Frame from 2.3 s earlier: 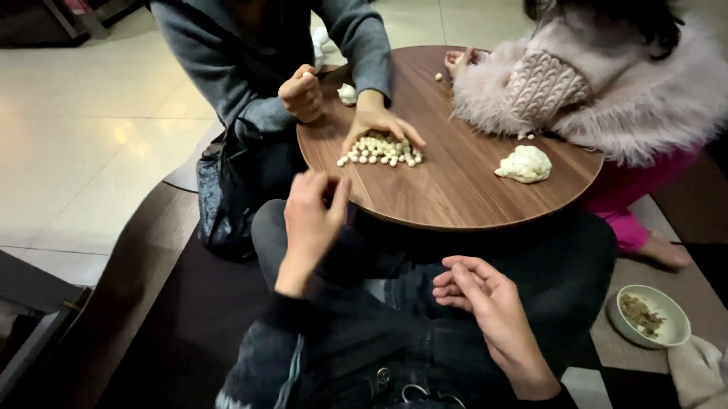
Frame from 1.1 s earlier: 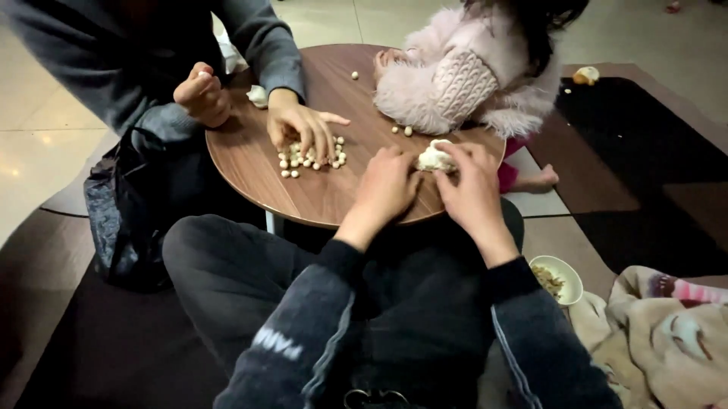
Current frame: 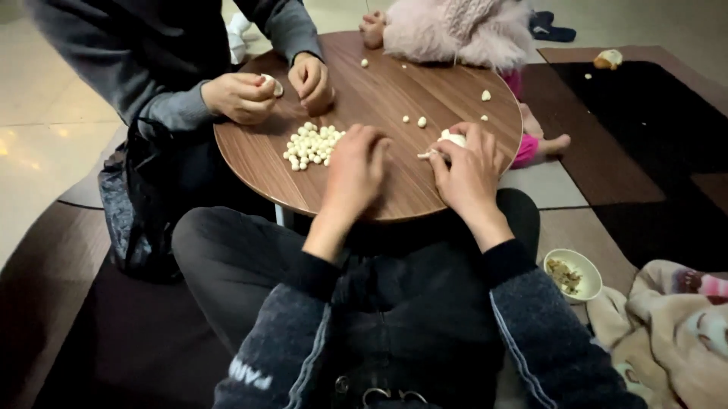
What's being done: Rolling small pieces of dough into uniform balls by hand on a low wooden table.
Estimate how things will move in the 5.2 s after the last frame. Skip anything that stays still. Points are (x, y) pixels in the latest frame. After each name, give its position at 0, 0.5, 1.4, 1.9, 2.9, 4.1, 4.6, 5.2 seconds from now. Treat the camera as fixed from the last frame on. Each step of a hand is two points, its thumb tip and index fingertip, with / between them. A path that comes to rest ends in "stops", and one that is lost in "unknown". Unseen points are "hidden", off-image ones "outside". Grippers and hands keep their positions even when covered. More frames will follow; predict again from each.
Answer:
small white dough ball: hidden hidden hidden (358, 258) (391, 275) stops
left hand: (385, 145)/(385, 143) (360, 173)/(362, 157) (406, 157)/(407, 152) (357, 267)/(364, 243) (388, 283)/(393, 271) (379, 275)/(387, 268) stops
right hand: (432, 158)/(434, 155) (430, 166)/(433, 162) (431, 159)/(435, 162) (377, 258)/(362, 243) (396, 274)/(394, 266) (400, 268)/(394, 260) stops

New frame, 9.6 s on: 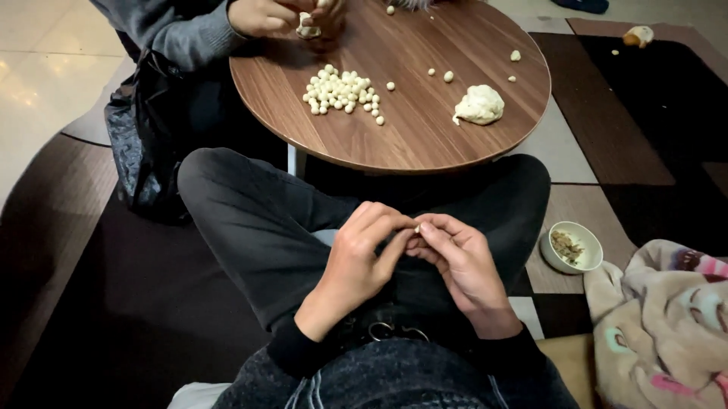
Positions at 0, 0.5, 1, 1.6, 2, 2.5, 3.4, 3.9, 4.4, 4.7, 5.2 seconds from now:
small white dough ball: (417, 228) (416, 230) (415, 229) (417, 229) (414, 228) (414, 228) (400, 213) (403, 203) (410, 210) (404, 214) (402, 215)
left hand: (410, 228)/(416, 224) (409, 227)/(416, 223) (408, 228)/(415, 227) (411, 232)/(415, 229) (409, 226)/(414, 223) (410, 227)/(413, 226) (389, 219)/(392, 209) (394, 208)/(393, 200) (409, 216)/(409, 202) (400, 223)/(408, 204) (407, 223)/(408, 206)
right hand: (424, 228)/(415, 222) (425, 225)/(415, 221) (422, 228)/(414, 221) (423, 229)/(413, 224) (420, 229)/(412, 222) (422, 227)/(411, 223) (414, 214)/(399, 209) (419, 206)/(405, 198) (421, 213)/(409, 201) (414, 215)/(402, 200) (407, 207)/(403, 193)

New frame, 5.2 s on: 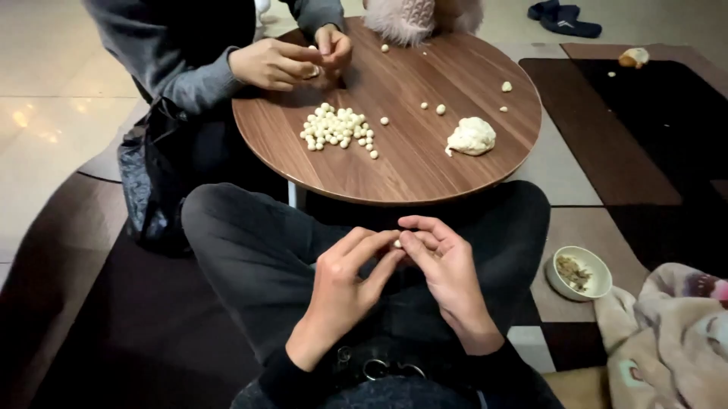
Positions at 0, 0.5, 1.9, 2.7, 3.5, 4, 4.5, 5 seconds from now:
left hand: (401, 251)/(401, 236) (334, 156)/(326, 153) (334, 156)/(332, 151) (448, 162)/(446, 156) (458, 146)/(460, 138) (458, 141)/(449, 140) (434, 129)/(427, 125) (449, 149)/(449, 143)
right hand: (404, 235)/(401, 221) (413, 228)/(401, 224) (440, 218)/(427, 217) (463, 160)/(466, 134) (462, 151)/(469, 139) (456, 159)/(464, 134) (453, 153)/(460, 149) (456, 152)/(460, 147)

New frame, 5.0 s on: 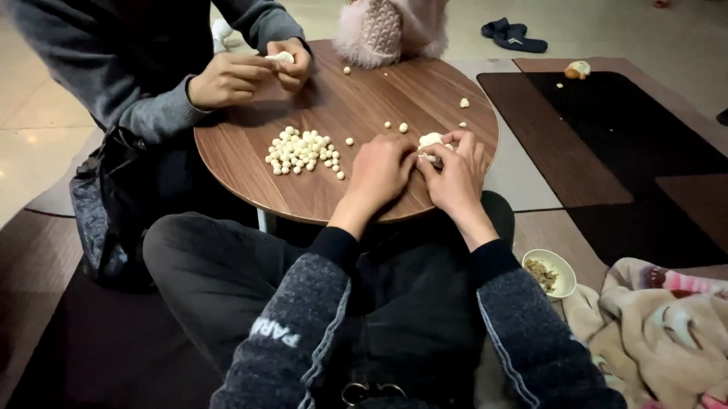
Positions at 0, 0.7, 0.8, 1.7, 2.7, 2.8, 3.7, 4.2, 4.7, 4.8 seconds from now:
left hand: (412, 159)/(412, 153) (399, 158)/(401, 147) (395, 164)/(399, 156) (395, 166)/(399, 161) (362, 271)/(376, 259) (368, 272)/(381, 259) (372, 276)/(379, 271) (368, 276)/(375, 272) (373, 279)/(378, 271) (375, 281)/(379, 271)
right hand: (420, 161)/(423, 156) (411, 167)/(418, 145) (422, 157)/(428, 141) (438, 159)/(456, 160) (386, 268)/(373, 257) (385, 271)/(375, 259) (383, 278)/(379, 265) (387, 276)/(380, 267) (395, 273)/(384, 268) (394, 274)/(383, 264)

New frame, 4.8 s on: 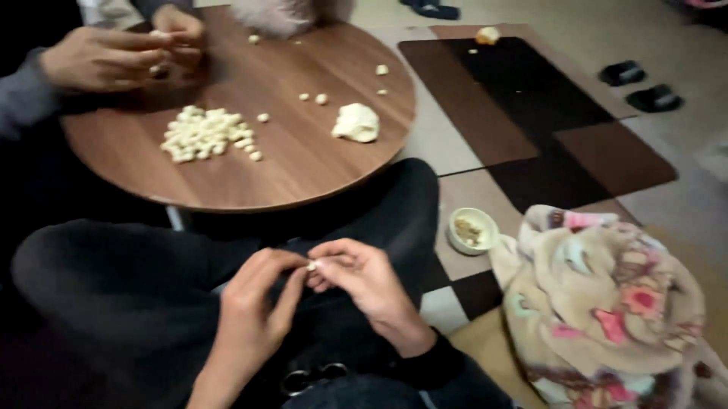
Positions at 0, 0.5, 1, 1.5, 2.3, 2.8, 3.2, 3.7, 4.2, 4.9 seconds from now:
left hand: (302, 279)/(304, 268) (310, 283)/(310, 273) (316, 281)/(315, 267) (318, 280)/(315, 261) (296, 276)/(297, 272) stops

